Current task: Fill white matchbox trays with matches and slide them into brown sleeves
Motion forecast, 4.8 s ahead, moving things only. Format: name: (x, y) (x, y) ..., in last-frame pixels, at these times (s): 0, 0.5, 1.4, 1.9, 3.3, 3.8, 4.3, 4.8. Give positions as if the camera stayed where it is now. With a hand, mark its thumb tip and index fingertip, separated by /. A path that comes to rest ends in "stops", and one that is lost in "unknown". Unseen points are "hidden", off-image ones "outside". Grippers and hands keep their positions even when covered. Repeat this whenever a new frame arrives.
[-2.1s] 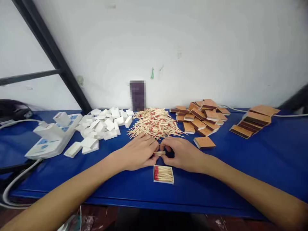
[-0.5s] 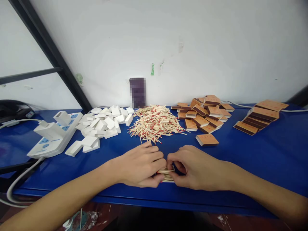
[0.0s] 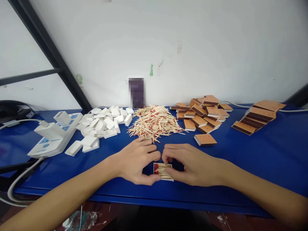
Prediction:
white matchbox tray: (163, 171) (164, 171) (162, 159) (159, 160) hidden hidden hidden hidden
small bunch of matches: (163, 169) (164, 170) (161, 158) hidden hidden hidden hidden hidden
brown matchbox sleeve: (205, 139) (205, 139) (178, 159) (168, 161) (242, 124) (240, 122) (244, 124) (244, 124)
brown matchbox sleeve: (189, 124) (189, 124) (189, 124) (189, 124) (189, 124) (189, 124) (191, 127) (191, 141)
left hand: (160, 179)/(156, 164) (160, 175)/(157, 162) (160, 168)/(159, 156) (170, 178)/(159, 157) unknown
right hand: (167, 170)/(173, 170) (176, 150)/(175, 150) (176, 169)/(174, 159) (168, 173)/(161, 158) (237, 126)/(242, 125) (228, 132)/(226, 131) (198, 135)/(191, 129) (197, 154)/(191, 151)

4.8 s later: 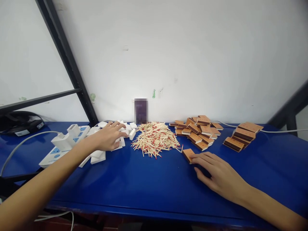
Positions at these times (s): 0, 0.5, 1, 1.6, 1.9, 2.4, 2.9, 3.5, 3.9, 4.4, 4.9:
brown matchbox sleeve: (190, 155) (160, 167) (184, 171) stops
white matchbox tray: (123, 132) (146, 165) (161, 190) (160, 186) stops
left hand: (119, 141)/(128, 138) (146, 153)/(147, 156) (159, 180)/(160, 182) (158, 173)/(153, 177) (162, 171)/(161, 169) (154, 162)/(152, 165) (155, 164)/(163, 165) (152, 158)/(161, 163) (153, 158)/(159, 155) (155, 156)/(161, 155) (157, 154)/(159, 154)
right hand: (196, 168)/(190, 165) (175, 182)/(165, 182) (189, 154)/(181, 152) (179, 156)/(178, 158) (172, 162)/(170, 166) (174, 153)/(171, 154) (172, 158)/(167, 159) (165, 163)/(170, 168) (167, 160)/(160, 159) (164, 164)/(165, 166) (168, 165)/(169, 168)

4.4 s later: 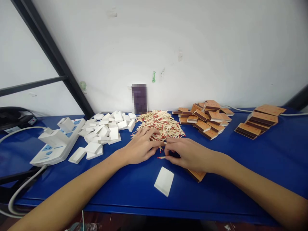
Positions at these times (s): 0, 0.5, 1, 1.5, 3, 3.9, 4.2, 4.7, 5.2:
small bunch of matches: (162, 158) (166, 156) (167, 157) (167, 157) (168, 162) (174, 155) (170, 151) (164, 153) (165, 157)
left hand: (157, 148)/(164, 147) (160, 147)/(161, 146) (165, 141)/(164, 141) (166, 140)/(163, 138) (151, 154)/(149, 159) (157, 156)/(155, 158) (156, 155)/(159, 155) (151, 148)/(155, 151) (155, 156)/(155, 157)
right hand: (168, 156)/(169, 158) (172, 158)/(174, 161) (165, 144)/(164, 143) (167, 141)/(164, 142) (173, 163)/(166, 166) (180, 157)/(174, 159) (173, 153)/(172, 156) (168, 155)/(164, 156) (172, 156)/(167, 158)

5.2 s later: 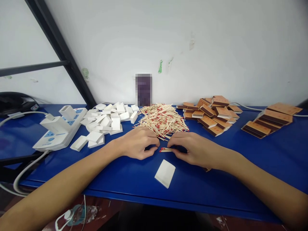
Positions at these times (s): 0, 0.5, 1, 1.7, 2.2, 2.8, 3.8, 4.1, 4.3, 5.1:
left hand: (156, 148)/(156, 150) (161, 151)/(160, 151) (156, 146)/(159, 148) (159, 148)/(161, 146) (148, 141)/(149, 141) (152, 140)/(150, 142) (157, 139)/(167, 140) (158, 140)/(162, 141) (159, 140)/(162, 138) (160, 138)/(159, 138)
right hand: (174, 150)/(168, 151) (171, 151)/(169, 154) (170, 152)/(166, 155) (170, 153)/(167, 155) (169, 149)/(166, 151) (191, 136)/(186, 137) (178, 140)/(171, 142) (176, 142)/(173, 144) (178, 143)/(171, 146) (167, 148)/(171, 151)

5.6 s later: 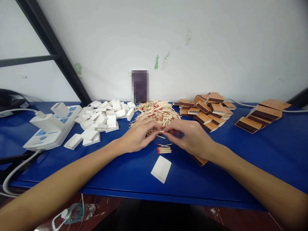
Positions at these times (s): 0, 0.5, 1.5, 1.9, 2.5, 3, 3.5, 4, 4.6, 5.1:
left hand: (158, 131)/(159, 133) (154, 135)/(163, 138) (164, 143)/(163, 144) (164, 149)/(162, 143) (164, 155)/(162, 145) (162, 148)/(161, 146) (161, 147)/(156, 144) (160, 148)/(154, 143) (159, 148)/(153, 146) (159, 147)/(154, 146)
right hand: (166, 133)/(166, 135) (172, 141)/(169, 142) (173, 138)/(171, 141) (176, 144)/(172, 146) (173, 144)/(168, 146) (166, 148)/(166, 146) (166, 148)/(169, 148) (167, 148)/(172, 149) (163, 147)/(170, 149) (163, 146)/(169, 150)

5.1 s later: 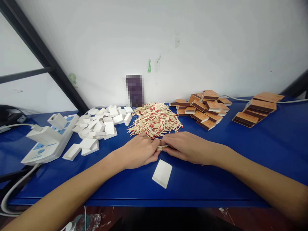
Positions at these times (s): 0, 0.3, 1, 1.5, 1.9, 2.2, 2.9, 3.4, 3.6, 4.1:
white matchbox tray: (162, 173) (162, 173) (162, 173) (162, 174) (167, 162) (165, 160) (166, 160) (168, 163) stops
small bunch of matches: (162, 148) (161, 146) (160, 145) (170, 133) (165, 148) (163, 158) (164, 161) (168, 166) stops
left hand: (159, 150)/(154, 150) (157, 149)/(153, 148) (155, 147)/(153, 146) (174, 185)/(151, 164) (166, 173)/(159, 159) (164, 170)/(157, 158) (164, 167)/(158, 155) (165, 163)/(159, 153) (151, 136)/(151, 137) (154, 142)/(157, 140)
right hand: (163, 150)/(169, 152) (163, 149)/(167, 150) (166, 147)/(166, 149) (177, 135)/(176, 137) (180, 152)/(176, 159) (179, 159)/(170, 164) (170, 159)/(177, 164) (170, 135)/(174, 139) (167, 137)/(169, 136) (171, 141)/(172, 143)

